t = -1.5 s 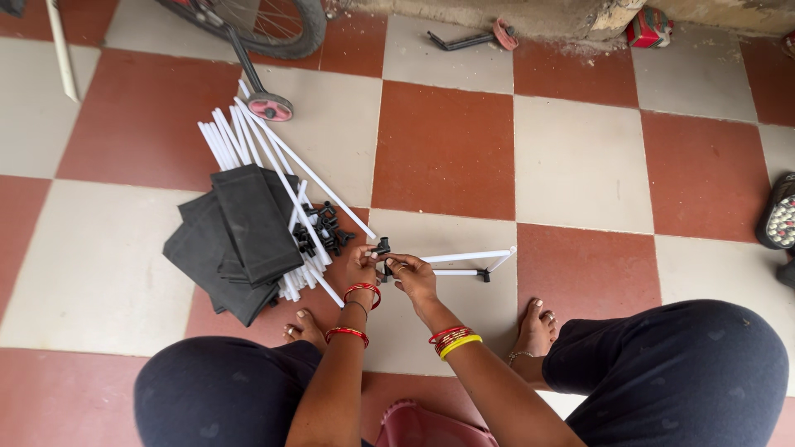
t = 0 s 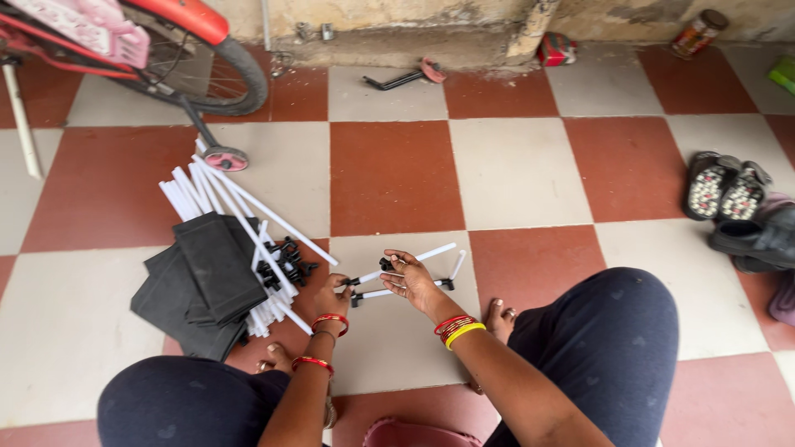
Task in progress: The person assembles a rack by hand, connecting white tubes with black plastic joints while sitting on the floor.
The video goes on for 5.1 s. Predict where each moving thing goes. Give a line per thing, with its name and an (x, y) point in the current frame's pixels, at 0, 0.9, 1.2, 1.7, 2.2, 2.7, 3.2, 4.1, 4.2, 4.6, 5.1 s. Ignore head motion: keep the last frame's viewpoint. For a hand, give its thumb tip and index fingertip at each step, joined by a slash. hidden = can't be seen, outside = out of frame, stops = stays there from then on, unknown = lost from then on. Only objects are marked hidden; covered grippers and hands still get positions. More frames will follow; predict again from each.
black plastic joint: (388, 263) (462, 251) (464, 254) (461, 255) (459, 259) (457, 258) (455, 260) (456, 267) stops
right hand: (392, 257)/(385, 255) (464, 253)/(458, 243) (468, 257)/(460, 246) (466, 256)/(457, 250) (467, 258)/(459, 252) (464, 259)/(456, 254) (463, 260)/(455, 255) (457, 271)/(469, 255) (459, 270)/(466, 255) (454, 267)/(467, 268) (448, 264)/(470, 274)

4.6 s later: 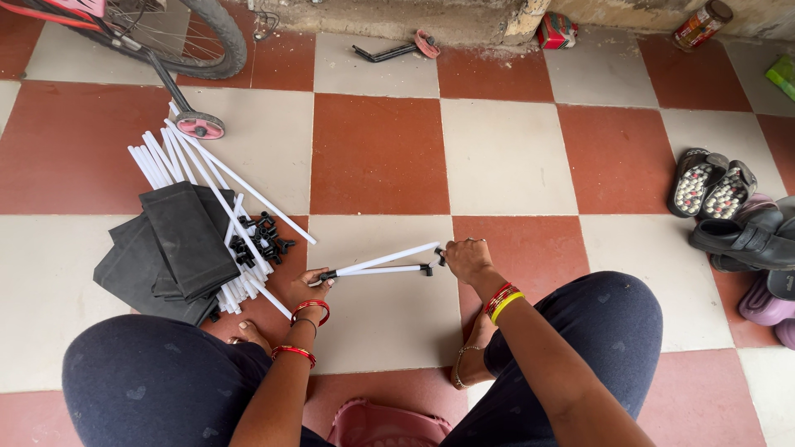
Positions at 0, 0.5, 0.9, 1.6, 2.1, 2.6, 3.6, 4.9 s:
white tube frame with black joints: (386, 262) (387, 262) (388, 261) (388, 260) (387, 261) (381, 267) (382, 279) (393, 278)
left hand: (332, 280)/(327, 269) (332, 280)/(328, 271) (333, 279)/(328, 270) (334, 278)/(328, 269) (332, 279)/(327, 268) (400, 253)/(414, 238) (414, 254)/(432, 243) (369, 260)/(378, 249)

